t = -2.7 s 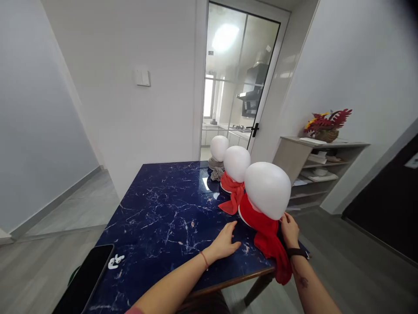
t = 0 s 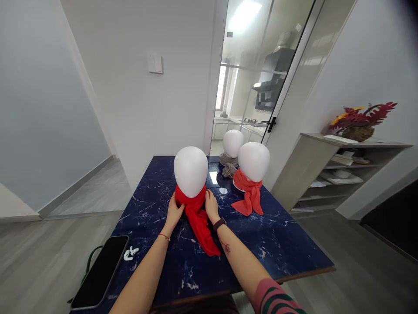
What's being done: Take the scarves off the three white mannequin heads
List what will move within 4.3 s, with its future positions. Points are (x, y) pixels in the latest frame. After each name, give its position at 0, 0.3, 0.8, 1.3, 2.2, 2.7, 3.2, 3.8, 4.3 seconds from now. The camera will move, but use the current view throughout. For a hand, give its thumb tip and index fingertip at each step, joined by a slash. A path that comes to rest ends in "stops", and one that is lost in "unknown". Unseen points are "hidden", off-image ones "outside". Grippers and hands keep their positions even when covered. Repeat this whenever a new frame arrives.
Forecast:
bright red scarf: (196, 214) (196, 214) (196, 215) (194, 213) (189, 210) (191, 210) (192, 210) (193, 207) (187, 203)
left hand: (182, 203)/(177, 195) (185, 207)/(184, 207) (185, 210)/(186, 208) (187, 210)/(184, 206) (148, 202)/(164, 198) (183, 209)/(176, 201) (179, 203)/(176, 201) (172, 203)/(169, 200) (175, 202)/(171, 198)
right hand: (209, 193)/(207, 191) (210, 197)/(211, 196) (198, 204)/(203, 200) (199, 205)/(203, 200) (204, 202)/(206, 200) (202, 201)/(203, 203) (211, 195)/(210, 196) (226, 188)/(220, 185) (208, 159)/(211, 159)

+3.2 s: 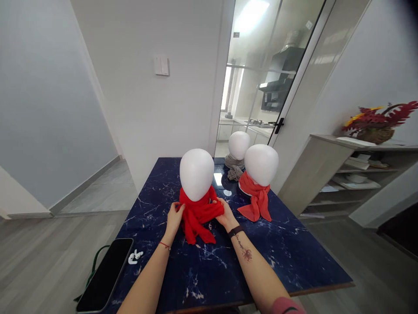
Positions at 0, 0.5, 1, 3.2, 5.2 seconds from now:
bright red scarf: (197, 214) (198, 210) (192, 206) (203, 206) (202, 209)
right hand: (216, 198)/(216, 199) (232, 191)/(225, 188) (214, 161)/(217, 161) (212, 160)/(207, 159) (196, 219)/(196, 201)

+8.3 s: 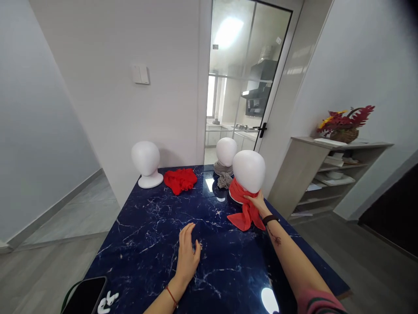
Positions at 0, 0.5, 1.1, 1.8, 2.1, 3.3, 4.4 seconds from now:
white mannequin head: hidden hidden (252, 174) (185, 204) (181, 205) (168, 204) (168, 204)
coral scarf: hidden hidden (241, 213) (190, 249) (191, 249) (184, 241) (185, 237)
left hand: (195, 240)/(195, 225) (195, 240)/(194, 224) (196, 239)/(195, 224) (176, 231)/(173, 219) (175, 232)/(172, 224) (162, 241)/(163, 239) (148, 240)/(152, 239)

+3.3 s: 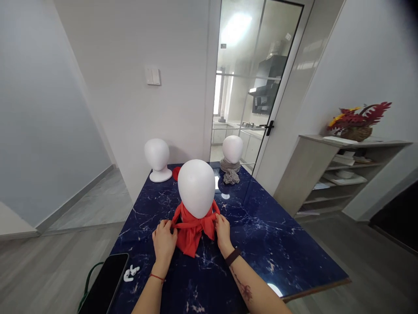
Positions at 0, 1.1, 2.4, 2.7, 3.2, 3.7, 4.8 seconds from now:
white mannequin head: (197, 188) (197, 188) (197, 188) (197, 188) (197, 188) (196, 190) (146, 181)
coral scarf: (194, 229) (195, 225) (183, 212) (181, 218) (234, 235) (242, 230) (213, 216)
left hand: (174, 228)/(175, 226) (162, 226)/(166, 226) (176, 221)/(175, 214) (174, 224)/(171, 215) (178, 205)/(177, 200) (204, 216)/(189, 198) (157, 201)/(150, 192)
right hand: (215, 214)/(213, 218) (218, 210)/(218, 212) (178, 151)/(179, 152) (190, 205)/(189, 205) (245, 210)/(247, 203) (235, 219)/(232, 212) (218, 210)/(214, 202)

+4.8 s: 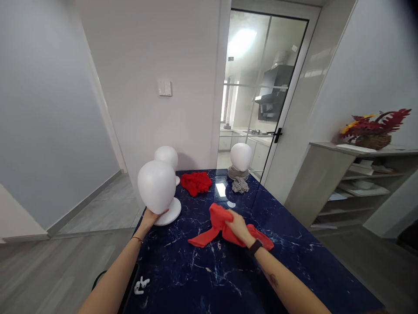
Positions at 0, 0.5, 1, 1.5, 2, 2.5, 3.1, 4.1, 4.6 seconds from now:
white mannequin head: (241, 157) (241, 157) (241, 157) (241, 157) (241, 157) (241, 156) (246, 161) (252, 203) (252, 210)
coral scarf: (223, 227) (204, 211) (201, 209) (198, 203) stops
gray scarf: (239, 181) (239, 181) (239, 181) (239, 181) (239, 181) (237, 177) (240, 183) (242, 244) (243, 246)
left hand: (166, 209)/(160, 199) (166, 208)/(160, 197) (177, 236)/(175, 223) (211, 219)/(210, 212) (210, 215)/(207, 205) (211, 217)/(210, 205) (209, 215)/(206, 208) (234, 247)/(241, 234) (232, 259)/(244, 254)
right hand: (229, 220)/(224, 211) (198, 220)/(198, 204) (218, 218)/(211, 207) (242, 214)/(240, 205) (240, 181)/(242, 178) (237, 178)/(241, 178) (244, 182)/(245, 183) (245, 246)/(244, 240) (248, 245)/(248, 244)

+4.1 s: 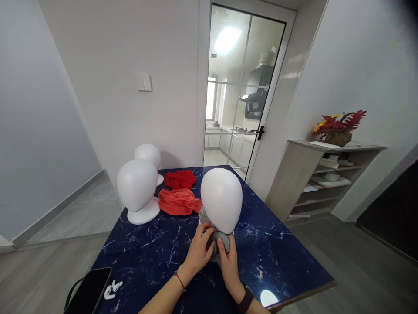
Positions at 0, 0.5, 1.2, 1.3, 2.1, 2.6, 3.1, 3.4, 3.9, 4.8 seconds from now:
white mannequin head: (221, 199) (221, 210) stops
gray scarf: (216, 238) (218, 240) (217, 243) (218, 243) (214, 244) (212, 244) (208, 254) (201, 252) (199, 255) (231, 259)
left hand: (211, 241)/(217, 229) (209, 252)/(219, 247) (217, 248)/(215, 246) (214, 249)/(213, 243) (211, 254)/(211, 247) (209, 266)/(206, 261) (195, 262)/(197, 260) (188, 250)/(187, 249) (183, 257)/(182, 255) (211, 244)/(191, 216)
right hand: (220, 239)/(220, 234) (224, 238)/(225, 238) (225, 241)/(227, 240) (226, 240)/(228, 240) (224, 242)/(226, 243) (228, 243)/(230, 247) (221, 245)/(223, 248) (221, 244)/(223, 247) (217, 247)/(219, 247) (249, 215)/(246, 209)

